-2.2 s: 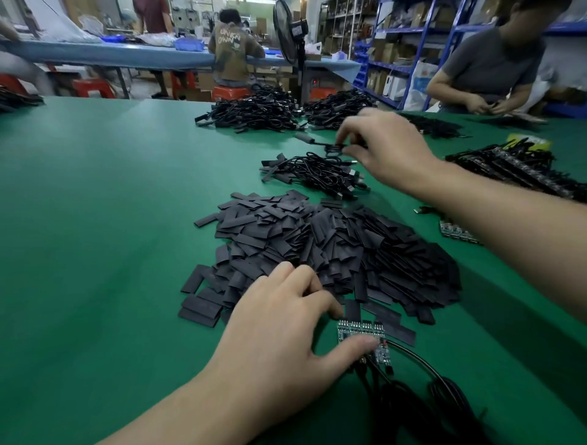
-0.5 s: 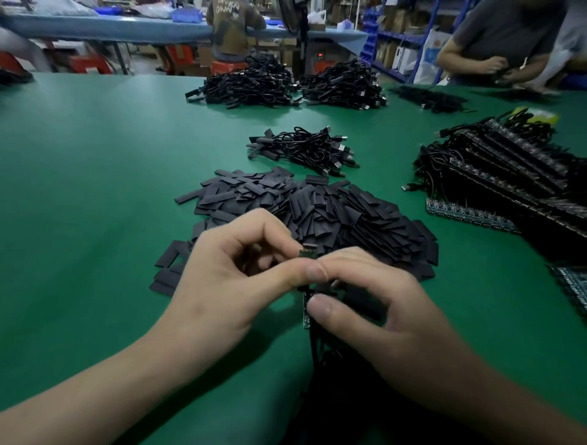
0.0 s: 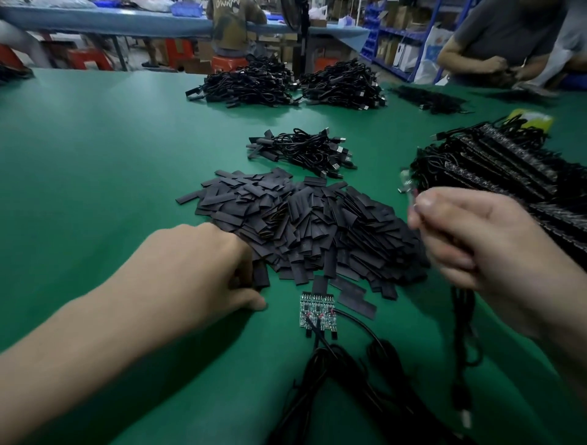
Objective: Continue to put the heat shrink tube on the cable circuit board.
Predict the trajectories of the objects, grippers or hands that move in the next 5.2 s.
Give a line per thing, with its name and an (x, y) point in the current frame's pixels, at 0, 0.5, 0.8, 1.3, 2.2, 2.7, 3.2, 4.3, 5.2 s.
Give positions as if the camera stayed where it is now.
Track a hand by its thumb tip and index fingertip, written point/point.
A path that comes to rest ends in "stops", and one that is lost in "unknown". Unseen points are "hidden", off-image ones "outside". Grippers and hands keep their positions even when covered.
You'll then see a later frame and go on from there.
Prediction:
circuit board with black USB cable: (408, 186) (326, 266) (324, 264) (345, 264) (330, 278) (332, 293) (331, 295) (328, 290) (312, 271)
flat black heat shrink tube: hidden (247, 287) (265, 279) (317, 281) (290, 271) (299, 291) (299, 292) (298, 287) (299, 266)
left hand: (280, 297)/(243, 268) (252, 285)/(244, 270) (257, 285)/(255, 271) (320, 288)/(321, 272) (298, 280)/(299, 263) (309, 300)/(306, 276) (311, 303)/(310, 280) (313, 295)/(312, 274) (301, 275)/(300, 246)
right hand: (423, 197)/(421, 231) (336, 273)/(335, 290) (324, 282)/(330, 292) (329, 283)/(331, 296) (339, 278)/(358, 308) (335, 286)/(356, 314) (335, 294)/(357, 320) (336, 286)/(337, 284) (331, 286)/(330, 286)

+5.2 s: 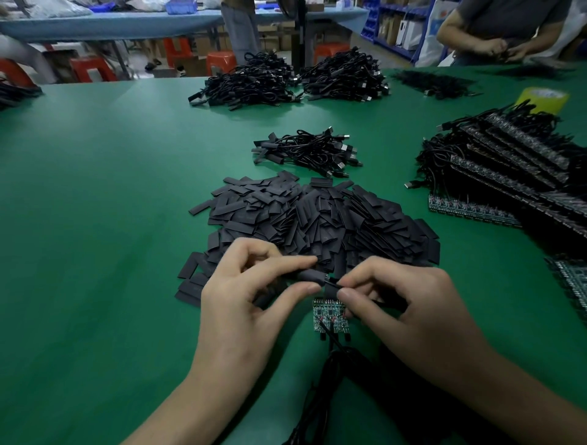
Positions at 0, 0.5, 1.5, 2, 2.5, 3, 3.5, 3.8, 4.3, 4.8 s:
circuit board with black USB cable: (323, 280) (316, 277) (308, 271) (334, 153) hidden hidden hidden hidden hidden hidden
circuit board with black USB cable: (319, 316) (319, 316) (319, 316) (318, 314) (317, 308) (310, 279) (320, 274) (326, 269) (337, 270) (336, 289)
circuit board with black USB cable: (343, 317) (343, 317) (343, 317) (340, 315) (336, 307) (335, 279) (345, 281) (351, 280) (361, 279) (365, 280)
circuit board with black USB cable: (331, 317) (331, 317) (331, 317) (329, 315) (326, 308) (322, 279) (332, 278) (338, 275) (349, 275) (350, 290)
flat black heat shrink tube: (310, 275) (307, 266) (292, 254) (310, 158) hidden hidden hidden hidden hidden hidden
left hand: (313, 284)/(310, 256) (331, 288)/(301, 230) (298, 269)/(279, 222) (354, 337)/(325, 298) (345, 331)/(320, 300) (324, 291)/(312, 277) (340, 304)/(325, 267) (336, 302)/(321, 275) (332, 297)/(309, 278) (325, 309)/(329, 290)
right hand: (342, 293)/(341, 293) (336, 291)/(337, 291) (341, 295)/(341, 290) (361, 154)/(357, 147) (290, 182)/(295, 186) (328, 285)/(330, 302) (342, 280)/(354, 290) (345, 280)/(360, 289) (350, 281)/(364, 289) (348, 288)/(356, 301)

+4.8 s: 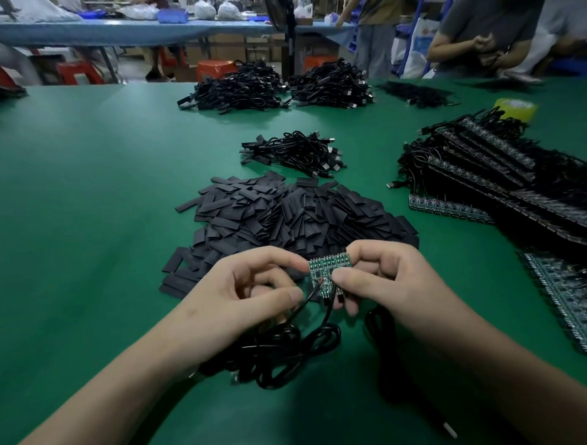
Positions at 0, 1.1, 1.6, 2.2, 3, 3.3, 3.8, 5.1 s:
circuit board with black USB cable: (316, 274) (290, 272) (376, 207) (315, 269) (331, 259) (328, 257) (322, 276) (324, 286)
circuit board with black USB cable: (343, 264) (313, 295) (307, 315) stops
circuit board with black USB cable: (328, 273) (303, 300) (297, 317) stops
left hand: (305, 293)/(310, 276) (297, 281)/(283, 300) (251, 259)/(244, 225) (312, 296)/(300, 267) (326, 307)/(315, 277) (307, 289)/(302, 263) (300, 286)/(300, 269) (304, 300)/(311, 272)
right hand: (329, 275)/(336, 287) (301, 313)/(307, 307) (381, 221)/(366, 249) (317, 279)/(315, 305) (317, 284)/(322, 301) (339, 257)/(332, 295) (334, 270)/(348, 312) (330, 279)/(357, 318)

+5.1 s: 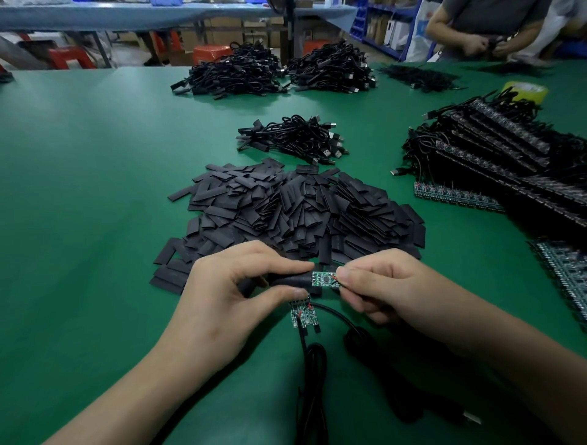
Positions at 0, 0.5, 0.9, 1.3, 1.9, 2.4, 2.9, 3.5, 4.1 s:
circuit board with black USB cable: (327, 279) (329, 281) (323, 283) (329, 285) (317, 270) (317, 276) stops
flat black heat shrink tube: (292, 280) (295, 283) (290, 282) (301, 288) (290, 273) (292, 278) stops
left hand: (304, 294)/(312, 264) (309, 299)/(315, 266) (306, 298)/(307, 267) (316, 299)/(317, 270) (305, 283)/(309, 261) (307, 286)/(310, 265) (306, 281)/(310, 259) (308, 288)/(314, 261) (312, 285)/(315, 261)
right hand: (332, 272)/(362, 313) (334, 272)/(363, 313) (329, 277)/(356, 313) (331, 276)/(352, 321) (333, 273)/(329, 272) (330, 274)/(328, 275) (330, 273)/(328, 266) (334, 270)/(333, 272) (328, 274)/(326, 270)

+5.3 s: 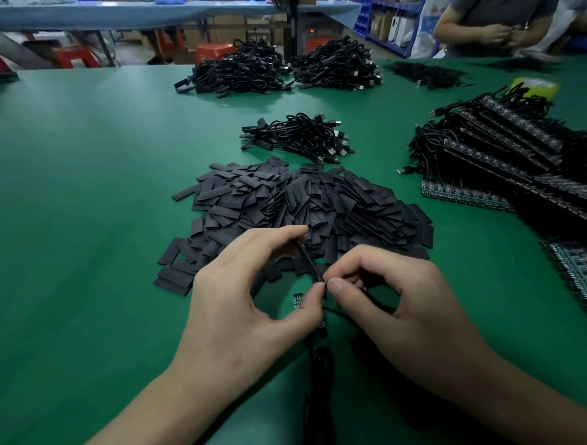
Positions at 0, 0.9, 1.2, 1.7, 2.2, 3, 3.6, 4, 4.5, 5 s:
circuit board with black USB cable: (316, 272) (318, 269) (310, 282) (315, 272) (303, 251) hidden hidden hidden hidden hidden
circuit board with black USB cable: (322, 326) (322, 326) (322, 326) (322, 326) (322, 326) (294, 286) (307, 286) (309, 286) (331, 275) (335, 278)
circuit board with black USB cable: (300, 302) (300, 302) (300, 302) (300, 302) (300, 302) (295, 287) (297, 282) (297, 283) (304, 309) (304, 309)
flat black heat shrink tube: (309, 260) (308, 256) (306, 269) (308, 261) (285, 244) hidden hidden hidden hidden hidden
left hand: (316, 286)/(309, 227) (313, 276)/(306, 226) (306, 293)/(311, 244) (325, 284)/(309, 230) (304, 257)/(277, 213) (320, 305)/(311, 282) (305, 288)/(308, 278) (305, 281)/(313, 274) (230, 236)/(241, 226) (239, 242)/(245, 234)
right hand: (330, 280)/(326, 290) (331, 283)/(335, 299) (323, 296)/(326, 304) (328, 288)/(328, 296) (333, 282)/(330, 267) (289, 177)/(290, 192) (311, 277)/(312, 299) (312, 278)/(307, 300) (334, 257)/(347, 293) (334, 269)/(331, 276)

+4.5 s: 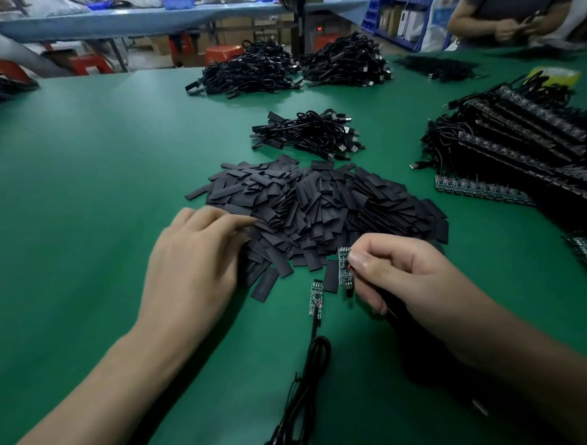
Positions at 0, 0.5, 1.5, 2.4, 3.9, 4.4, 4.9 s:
circuit board with black USB cable: (346, 268) (350, 272) (339, 265) (342, 268) (332, 275) (338, 273) (336, 280)
flat black heat shrink tube: hidden hidden (300, 261) (308, 267) (305, 279) (304, 277) (314, 279)
left hand: (242, 233)/(253, 223) (252, 239)/(257, 231) (311, 270)/(317, 239) (313, 274)/(326, 248) (320, 281)/(323, 266) (318, 278)/(322, 263) (328, 290)/(318, 261)
right hand: (347, 252)/(362, 289) (347, 265)/(344, 272) (346, 265)/(332, 264) (351, 267)/(341, 263) (341, 279)/(348, 274) (339, 277)/(333, 276) (337, 276)/(337, 297)

